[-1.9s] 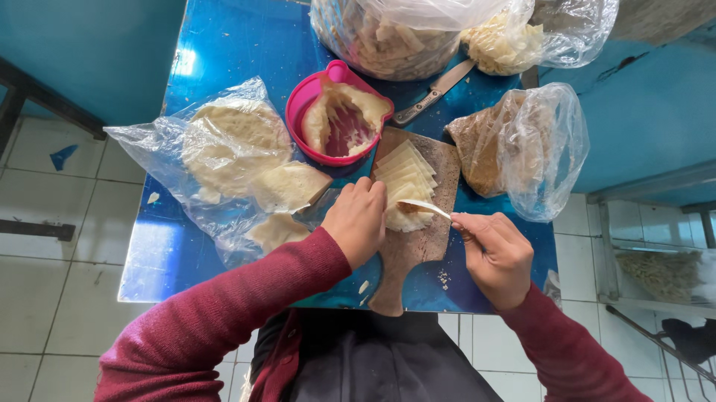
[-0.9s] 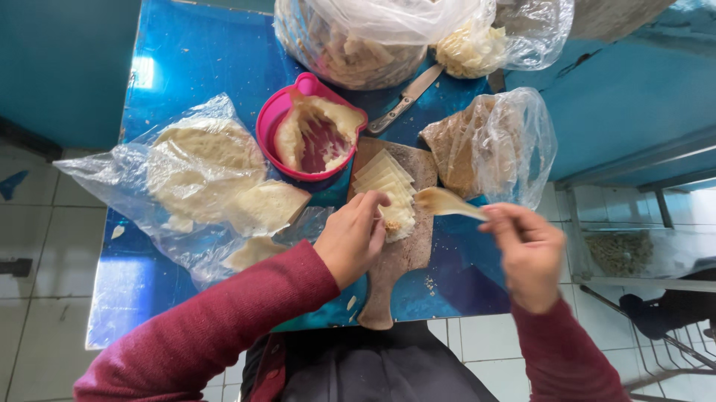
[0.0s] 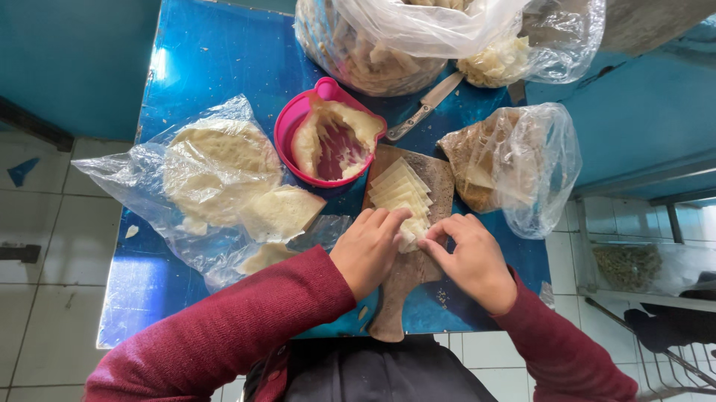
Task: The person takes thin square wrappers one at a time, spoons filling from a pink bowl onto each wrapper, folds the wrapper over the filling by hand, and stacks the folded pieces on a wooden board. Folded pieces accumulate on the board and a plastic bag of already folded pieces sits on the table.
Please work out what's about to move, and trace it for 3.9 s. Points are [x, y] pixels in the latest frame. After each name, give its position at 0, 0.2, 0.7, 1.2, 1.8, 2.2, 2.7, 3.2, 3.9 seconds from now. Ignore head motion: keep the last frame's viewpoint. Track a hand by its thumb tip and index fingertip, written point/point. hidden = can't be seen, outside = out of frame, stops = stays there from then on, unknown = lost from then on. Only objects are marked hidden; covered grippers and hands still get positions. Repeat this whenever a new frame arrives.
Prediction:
thin pale pastry wrapper: [409, 233] [407, 233] [407, 232] [400, 240] [390, 241] [390, 244] [386, 242] [371, 222] [364, 223]
left hand: [399, 240]/[408, 214] [394, 240]/[405, 214] [388, 246]/[399, 233] [378, 250]/[388, 238] [380, 249]/[388, 235] [372, 255]/[380, 240] [370, 252]/[372, 241] [355, 235]/[363, 227] [345, 234]/[357, 225]
right hand: [421, 244]/[432, 238] [422, 242]/[429, 236] [422, 234]/[426, 219] [413, 246]/[419, 237] [405, 246]/[403, 232] [400, 254]/[397, 242] [395, 250]/[397, 244] [379, 230]/[374, 223] [372, 229]/[368, 221]

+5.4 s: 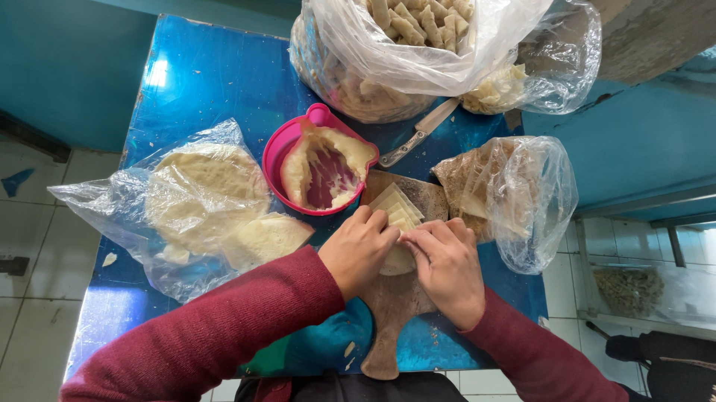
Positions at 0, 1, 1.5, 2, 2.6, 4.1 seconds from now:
small cream plastic spoon: [496, 218] hidden hidden [503, 221] [507, 216] [398, 277]
thin pale pastry wrapper: [399, 239] [400, 227] [435, 278] hidden hidden hidden
thin pale pastry wrapper: hidden hidden hidden [382, 254] [382, 254] [376, 274]
left hand: [378, 252]/[388, 239] [378, 246]/[391, 214] [420, 287]/[431, 270] [476, 11]/outside [382, 359]/[391, 318] [358, 279]/[353, 263]
right hand: [410, 245]/[405, 238] [420, 230]/[413, 210] [470, 270]/[468, 256] [519, 240]/[522, 226] [526, 222]/[520, 216] [443, 320]/[428, 308]

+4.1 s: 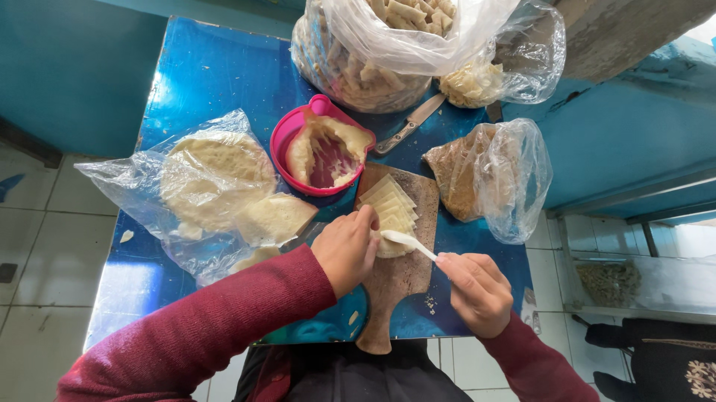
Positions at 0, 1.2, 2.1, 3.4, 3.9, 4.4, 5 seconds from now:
small cream plastic spoon: [412, 242] [478, 190] stops
thin pale pastry wrapper: [390, 241] [399, 240] [399, 244] [392, 229] [393, 225] [397, 222] [399, 220]
left hand: [377, 241]/[372, 226] [392, 247]/[402, 228] [376, 254]/[388, 241] [382, 230]/[385, 220] [375, 233]/[383, 225] [377, 231]/[384, 221] [380, 228]/[390, 213]
right hand: [457, 272]/[444, 257] [408, 252]/[412, 245] [407, 250]/[404, 234] [398, 231]/[404, 223] [401, 231]/[397, 224] [405, 228]/[399, 219] [403, 218]/[401, 210]

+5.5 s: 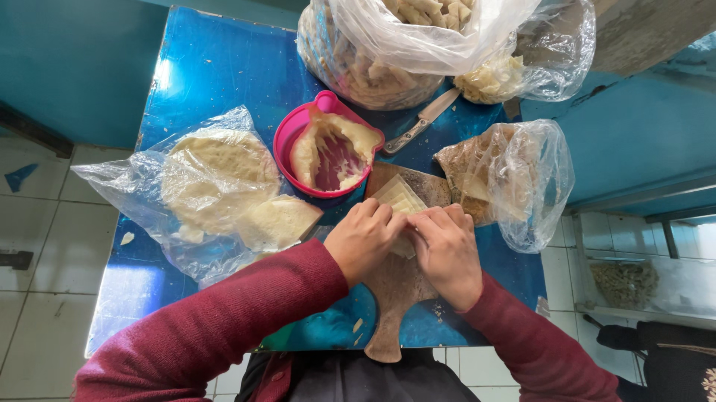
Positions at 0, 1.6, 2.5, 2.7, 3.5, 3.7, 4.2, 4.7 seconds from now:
small cream plastic spoon: [496, 195] [510, 212] [503, 181] [511, 186] [434, 225] [421, 229] [472, 222] [492, 193]
left hand: [388, 235]/[398, 218] [455, 57]/[490, 20] [388, 244]/[377, 229] [388, 242]/[377, 227] [380, 231]/[369, 215] [377, 232]/[370, 219] [376, 233]/[373, 219] [394, 232]/[397, 217]
right hand: [410, 232]/[406, 220] [521, 214]/[529, 205] [529, 177]/[523, 173] [551, 191]/[547, 189] [473, 239]/[470, 230] [456, 260]/[451, 248] [517, 263]/[514, 256] [476, 241]/[476, 229]

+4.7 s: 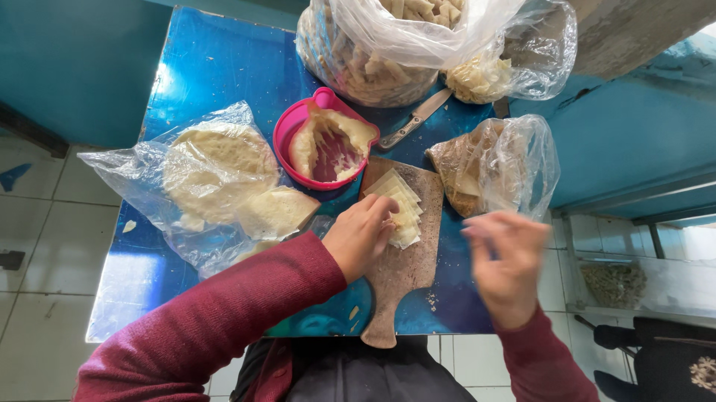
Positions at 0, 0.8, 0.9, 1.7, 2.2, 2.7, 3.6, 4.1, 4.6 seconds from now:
thin pale pastry wrapper: [401, 230] [396, 231] [397, 232] [397, 223] [399, 218] [398, 213] [406, 208] [406, 201] [409, 182]
left hand: [391, 226]/[393, 212] [380, 237]/[391, 226] [378, 238]/[389, 226] [390, 220]/[386, 211] [383, 220]/[386, 213] [386, 213]/[388, 209] [385, 211]/[391, 202] [386, 208]/[391, 199] [381, 202]/[401, 172]
right hand: [470, 234]/[470, 221] [406, 235]/[405, 223] [406, 240]/[403, 226] [402, 224]/[409, 223] [407, 226]/[402, 213] [407, 216]/[405, 208] [411, 213]/[406, 203] [413, 205]/[405, 194] [427, 191]/[420, 172]

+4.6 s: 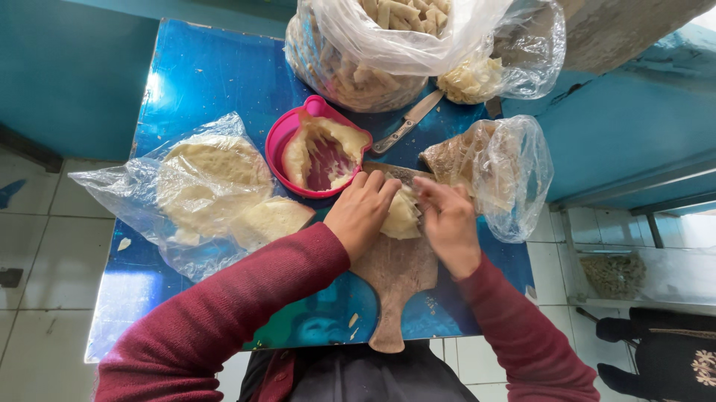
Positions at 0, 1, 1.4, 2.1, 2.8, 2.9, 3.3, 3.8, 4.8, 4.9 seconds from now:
small cream plastic spoon: [483, 194] [499, 190] [486, 175] [518, 197] [513, 196] [531, 191] [478, 213] [407, 226] [475, 192] [475, 192]
right hand: [424, 199]/[416, 180] [508, 188]/[508, 182] [487, 172]/[482, 173] [549, 207]/[545, 205] [547, 202]/[542, 199] [571, 204]/[566, 202] [531, 228]/[526, 224] [438, 255]/[434, 245] [432, 239]/[439, 233] [410, 240]/[417, 235]

